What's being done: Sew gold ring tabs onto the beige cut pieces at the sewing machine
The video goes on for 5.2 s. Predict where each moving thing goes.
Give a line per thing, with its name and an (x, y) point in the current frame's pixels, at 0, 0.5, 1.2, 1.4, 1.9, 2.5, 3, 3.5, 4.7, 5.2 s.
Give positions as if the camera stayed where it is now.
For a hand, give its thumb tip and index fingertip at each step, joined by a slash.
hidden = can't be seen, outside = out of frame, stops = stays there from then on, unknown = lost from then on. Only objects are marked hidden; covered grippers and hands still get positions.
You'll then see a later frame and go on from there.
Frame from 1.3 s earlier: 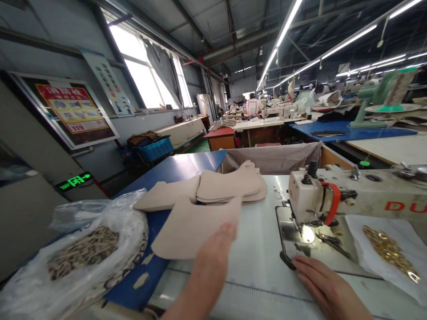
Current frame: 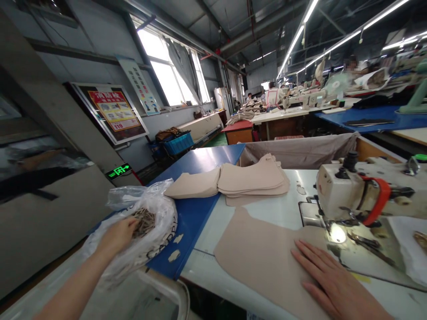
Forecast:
small beige tab: (135, 222) (284, 252) hidden hidden hidden (314, 235) (318, 240) (316, 238) (312, 237) (311, 239)
gold ring: hidden hidden hidden hidden (423, 228) (367, 249) (327, 244) (323, 239) (317, 238) (318, 241)
left hand: (139, 214)/(136, 227) (266, 253)/(278, 251) (320, 235)/(314, 237) (317, 230)/(311, 231) (311, 228)/(307, 229) (317, 239)/(315, 242) (315, 240)/(315, 243) (314, 240)/(314, 244) (317, 237)/(314, 238) (322, 242)/(317, 242)
right hand: (304, 284)/(291, 252) (306, 253)/(295, 246) (405, 241)/(382, 233) outside/(413, 226) (422, 223)/(407, 222) (365, 249)/(353, 244) (334, 248)/(317, 241) (325, 239)/(318, 234) (320, 239)/(316, 238) (319, 238)/(320, 241)

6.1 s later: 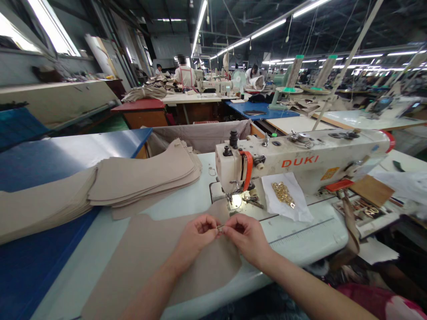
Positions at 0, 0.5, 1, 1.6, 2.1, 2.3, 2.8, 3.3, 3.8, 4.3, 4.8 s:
beige cut piece: (161, 260) (161, 260) (161, 260) (161, 260) (169, 267) (169, 268) (169, 267) (171, 265) (169, 266) (168, 265) (173, 258)
small beige tab: (220, 228) (220, 227) (222, 226) (229, 227) (221, 218) (225, 215) (228, 212) (229, 218) stops
gold ring: (219, 228) (218, 226) (220, 226) (227, 227) (220, 218) hidden hidden hidden hidden hidden hidden
left hand: (221, 231)/(216, 233) (222, 229)/(214, 228) (220, 229)/(213, 229) (221, 218)/(222, 211) (220, 228)/(221, 213) (224, 220)/(227, 221) (225, 218)/(228, 224) (226, 218)/(229, 224) (228, 219)/(230, 223) stops
right hand: (223, 229)/(225, 234) (223, 229)/(226, 233) (228, 227)/(224, 233) (240, 230)/(238, 234) (230, 222)/(229, 224) (230, 221)/(231, 224) (232, 216)/(231, 222) (239, 247)/(235, 242) (231, 242)/(230, 243) (231, 241)/(230, 242) (233, 246)/(228, 239)

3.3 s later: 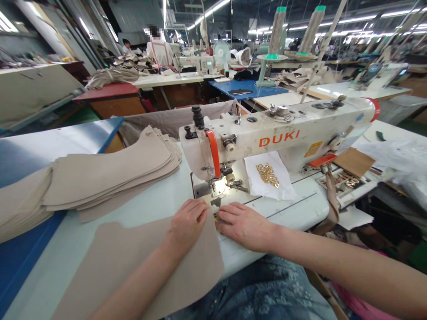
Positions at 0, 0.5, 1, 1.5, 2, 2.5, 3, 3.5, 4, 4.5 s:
beige cut piece: (147, 263) (144, 265) (144, 264) (149, 256) (152, 250) (149, 252) (144, 264) (144, 265) (143, 264) (155, 246)
small beige tab: (209, 207) (209, 210) (210, 210) (210, 209) (209, 206) (209, 207) (210, 206) (209, 206) (209, 206) (213, 192)
left hand: (206, 208)/(210, 213) (209, 209)/(212, 212) (210, 208)/(213, 210) (209, 208)/(212, 209) (208, 208)/(211, 208) (207, 207)/(212, 209) (209, 208)/(212, 210) (209, 209)/(212, 210) (207, 210)/(211, 210) (213, 196)/(216, 197)
right hand: (221, 234)/(218, 229) (213, 230)/(213, 231) (212, 230)/(213, 230) (215, 234)/(210, 228) (214, 237)/(208, 226) (212, 238)/(208, 227) (213, 220)/(213, 218) (212, 221)/(212, 220) (211, 221)/(214, 222) (216, 207)/(218, 207)

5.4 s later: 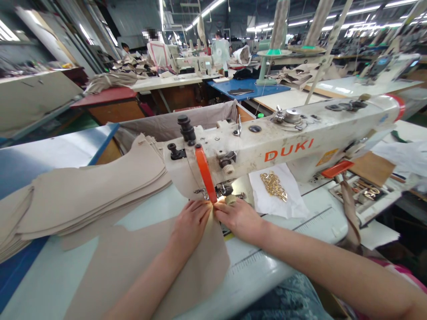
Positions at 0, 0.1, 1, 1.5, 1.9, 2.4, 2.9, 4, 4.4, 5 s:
beige cut piece: (151, 265) (149, 269) (150, 272) (151, 268) (151, 273) (128, 319) outside (105, 183) stops
beige cut piece: (13, 215) (13, 215) (13, 215) (13, 215) (13, 215) (13, 215) (13, 215) outside outside (138, 292)
small beige tab: (212, 204) (212, 205) (213, 206) (214, 204) (213, 206) (205, 237) hidden hidden hidden hidden
left hand: (212, 209)/(215, 208) (211, 209)/(214, 208) (211, 213)/(215, 208) (210, 210)/(214, 206) (210, 209)/(214, 206) (202, 248)/(206, 232) outside outside outside (206, 288)/(206, 269)
right hand: (216, 219)/(218, 219) (217, 219)/(218, 219) (217, 223)/(218, 222) (216, 222)/(218, 221) (217, 222)/(217, 221) (210, 258)/(210, 255) (213, 258)/(202, 247) (214, 254)/(208, 250) (216, 253)/(208, 251) (203, 269)/(191, 255)

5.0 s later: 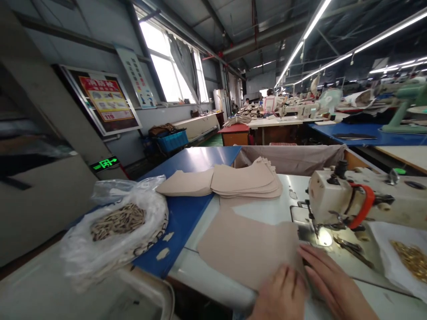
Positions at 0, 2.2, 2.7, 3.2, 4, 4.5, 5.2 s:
beige cut piece: (248, 251) (262, 239) stops
small beige tab: hidden hidden hidden (342, 264) (326, 263) (318, 260) (322, 270)
gold ring: hidden hidden (400, 238) (349, 264) (328, 263) (329, 263) (323, 268)
left hand: (304, 292)/(304, 277) (295, 225)/(290, 225) (298, 226)/(293, 226) (335, 266)/(340, 273) (325, 267)/(330, 274) (320, 249)/(318, 258) (321, 270)/(316, 271)

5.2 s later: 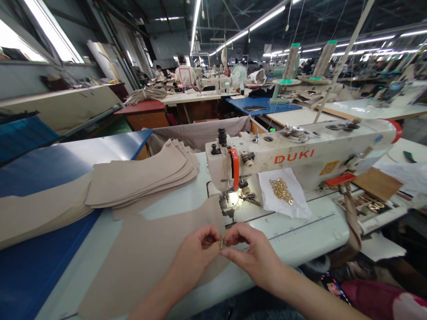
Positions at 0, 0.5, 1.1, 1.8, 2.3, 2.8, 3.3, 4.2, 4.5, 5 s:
beige cut piece: (152, 257) (152, 257) (152, 257) (159, 265) (158, 270) (162, 268) (162, 268) (161, 263) stops
small beige tab: (222, 244) (227, 239) (228, 240) (222, 222) (220, 214) stops
gold ring: (223, 242) (225, 239) (226, 241) (218, 223) hidden hidden hidden hidden hidden hidden
left hand: (221, 245)/(219, 247) (225, 241)/(219, 243) (225, 243)/(221, 243) (216, 230)/(215, 209) (219, 218)/(221, 224) (218, 217)/(222, 221) stops
right hand: (224, 253)/(226, 248) (230, 240)/(231, 243) (229, 241)/(229, 244) (227, 221)/(227, 222) (224, 218)/(222, 224) (227, 216)/(224, 219) (227, 221)/(226, 221) (224, 243)/(226, 245) (224, 242)/(226, 244) (223, 231)/(224, 229)

